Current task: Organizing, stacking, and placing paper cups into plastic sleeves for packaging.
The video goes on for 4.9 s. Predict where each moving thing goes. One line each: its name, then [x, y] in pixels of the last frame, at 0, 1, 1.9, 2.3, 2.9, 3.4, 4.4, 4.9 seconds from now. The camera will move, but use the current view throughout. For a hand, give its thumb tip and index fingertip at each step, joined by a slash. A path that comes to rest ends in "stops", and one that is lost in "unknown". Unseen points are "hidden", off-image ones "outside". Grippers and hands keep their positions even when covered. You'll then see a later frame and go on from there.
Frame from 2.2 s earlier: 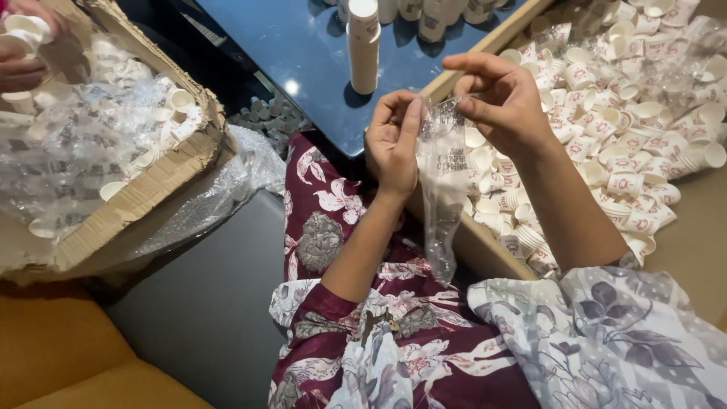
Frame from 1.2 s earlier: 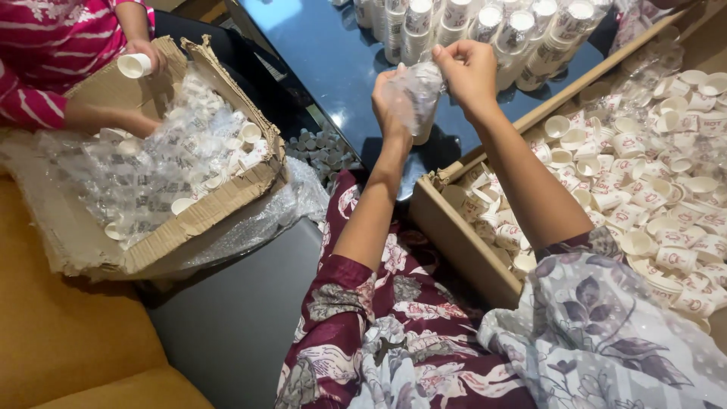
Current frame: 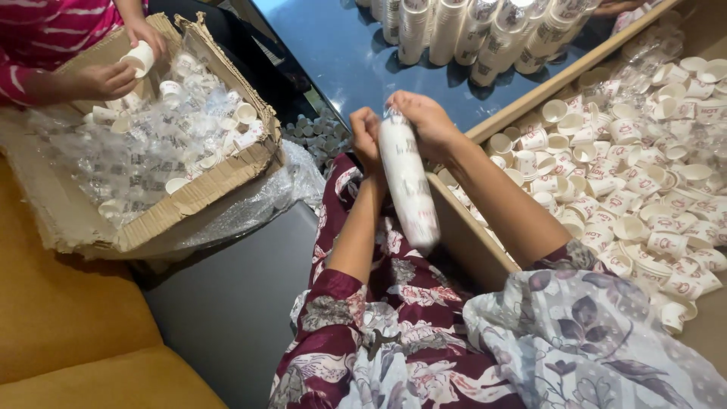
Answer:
tall stack of white paper cups: [409, 182] [397, 238] [383, 241] [385, 254] [392, 256] [397, 247] [456, 221] [310, 166]
clear plastic sleeve: [409, 180] [395, 229] [383, 234] [385, 251] [391, 257] [396, 247] [459, 222] [317, 164]
left hand: [375, 117]/[373, 118] [363, 158]/[374, 163] [337, 158]/[354, 188] [343, 167]/[367, 190] [373, 157]/[381, 154] [371, 161]/[391, 172] [400, 171]/[411, 175] [262, 170]/[272, 167]
right hand: [399, 96]/[398, 107] [428, 126]/[415, 140] [449, 120]/[439, 126] [386, 169]/[384, 157] [428, 150]/[401, 152] [426, 143]/[408, 150] [434, 119]/[416, 134] [437, 121]/[391, 125]

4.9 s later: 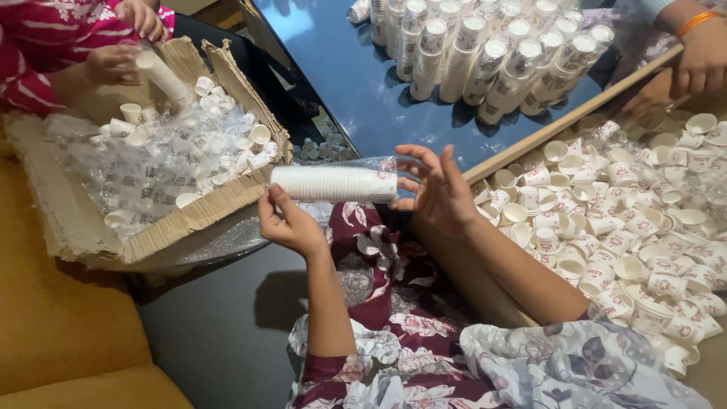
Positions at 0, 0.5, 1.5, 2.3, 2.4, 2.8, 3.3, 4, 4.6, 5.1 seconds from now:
tall stack of white paper cups: [335, 184] [381, 165] [508, 107] [491, 98] stops
clear plastic sleeve: [341, 183] [381, 165] [508, 107] [491, 98] stops
stack of white paper cups with red print: hidden hidden hidden hidden hidden [506, 212] [507, 185] [516, 206] [522, 190] [513, 190]
left hand: [279, 186]/[287, 184] [332, 187]/[271, 165] [522, 229]/[509, 210] [521, 236]/[505, 216] [519, 235]/[501, 221] [507, 225]/[500, 215] [523, 198]/[504, 163] [525, 217]/[511, 188] [521, 194]/[513, 176] [525, 200]/[514, 178]
right hand: [447, 149]/[403, 150] [423, 177]/[420, 159] [509, 103]/[527, 78] [532, 111]/[558, 99] [558, 122]/[583, 116] [531, 204]/[543, 187] [528, 181]/[528, 174] [507, 223]/[513, 205] [544, 197]/[543, 168] [513, 203]/[520, 179]

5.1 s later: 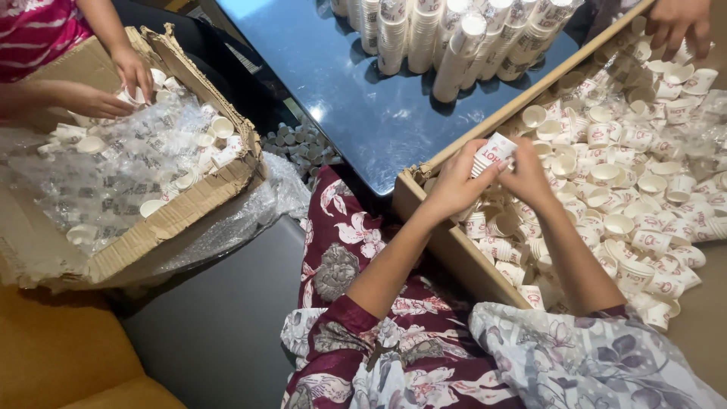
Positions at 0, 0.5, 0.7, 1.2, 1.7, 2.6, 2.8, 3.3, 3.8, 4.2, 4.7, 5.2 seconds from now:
stack of white paper cups with red print: [491, 157] [494, 159] [498, 169] [489, 153] [488, 163] [495, 163] [497, 168] [497, 177] [509, 167] [501, 176] [495, 167] [492, 168]
short stack of white paper cups: hidden hidden hidden hidden hidden hidden hidden [574, 149] [536, 161] hidden hidden hidden
left hand: [503, 166]/[491, 144] [504, 171]/[494, 148] [507, 179]/[498, 157] [502, 162]/[489, 136] [502, 172]/[489, 149] [509, 173]/[499, 150] [509, 182]/[502, 157] [511, 185]/[497, 163] [507, 186]/[488, 151] [514, 189]/[493, 137] [506, 167]/[495, 158] [506, 171]/[493, 160]
right hand: [492, 170]/[497, 144] [477, 185]/[477, 166] [511, 150]/[520, 151] [520, 157]/[524, 144] [498, 145]/[507, 140] [498, 171]/[506, 158] [517, 186]/[512, 155] [569, 163]/[572, 132] [527, 176]/[527, 142] [529, 166]/[491, 140] [454, 182]/[459, 161] [500, 154]/[506, 140]

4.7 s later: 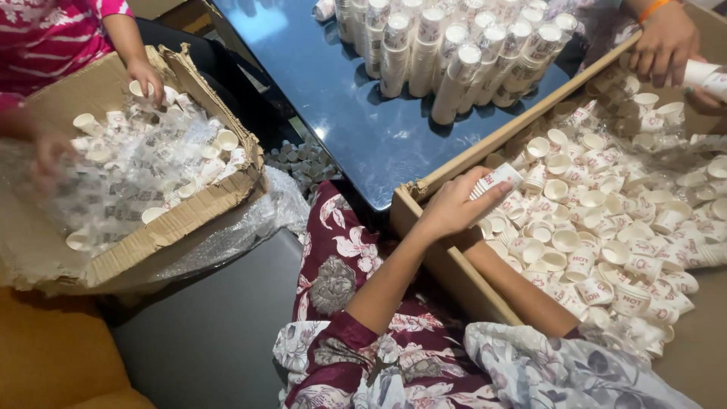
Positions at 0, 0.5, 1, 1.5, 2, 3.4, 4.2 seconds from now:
stack of white paper cups with red print: [494, 184] [491, 185] [496, 195] [489, 195] [491, 166] [489, 192] [494, 165]
small bunch of white paper cups: hidden [508, 164] [568, 197] [524, 185] hidden hidden hidden
left hand: [504, 184]/[494, 176] [504, 188]/[492, 178] [503, 206]/[508, 192] [500, 206]/[496, 188] [500, 175]/[491, 162] [505, 202]/[488, 183] [502, 176]/[494, 159]
right hand: [455, 199]/[460, 179] [499, 174]/[506, 161] [583, 207]/[542, 188] [515, 178]/[501, 169] [546, 166]/[519, 126] [509, 168]/[485, 158] [443, 218]/[447, 204]

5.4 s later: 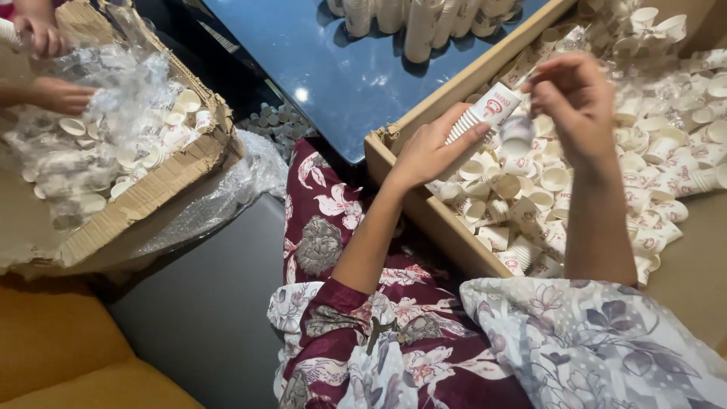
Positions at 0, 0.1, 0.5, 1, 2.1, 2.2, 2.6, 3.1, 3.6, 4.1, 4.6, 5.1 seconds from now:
stack of white paper cups with red print: [480, 116] [478, 113] [469, 115] [473, 118] [481, 117] [479, 114] [483, 116] [485, 117] [486, 113] [506, 114] [524, 118] [362, 39]
left hand: [482, 127]/[477, 113] [482, 123]/[477, 111] [474, 114]/[470, 107] [477, 122]/[472, 110] [479, 123]/[480, 78] [477, 121]/[478, 78] [479, 121]/[479, 79] [481, 120]/[482, 78] [481, 125]/[480, 85] [497, 130]/[497, 79] [501, 136]/[500, 87] [371, 71]/[337, 40]
right hand: [536, 87]/[540, 73] [519, 89]/[507, 84] [484, 122]/[485, 99] [476, 145]/[480, 122] [533, 88]/[512, 60] [525, 88]/[511, 60] [475, 178]/[461, 158] [464, 163]/[462, 146] [534, 80]/[529, 50] [535, 91]/[531, 50] [610, 108]/[621, 92] [652, 121]/[654, 110]

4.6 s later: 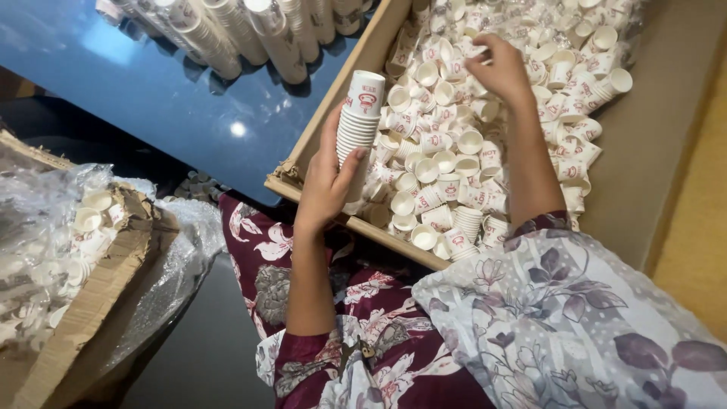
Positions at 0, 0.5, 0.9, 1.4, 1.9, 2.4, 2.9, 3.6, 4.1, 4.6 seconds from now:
stack of white paper cups with red print: [357, 131] [181, 112] [206, 127] [120, 164] [120, 164] [120, 164] [120, 164] [120, 164] [150, 160] [125, 249]
clear plastic sleeve: hidden [501, 43] [391, 105] [297, 152] [326, 215] [237, 158] [182, 210] [164, 157] [195, 123] [197, 209]
left hand: [359, 145]/[338, 102] [211, 135]/[169, 116] [231, 133]/[186, 126] [281, 178]/[222, 152] [221, 186]/[212, 179] [191, 152]/[188, 141] [142, 138]/[158, 132] [193, 129]/[176, 128] [196, 158]/[191, 170] [187, 168]/[173, 176]
right hand: [469, 65]/[473, 47] [514, 60]/[512, 49] [399, 76]/[407, 47] [310, 160]/[300, 109] [269, 170]/[255, 161] [180, 105]/[184, 110] [140, 134]/[143, 133] [154, 77]/[167, 89] [233, 141]/[239, 130] [180, 138]/[188, 147]

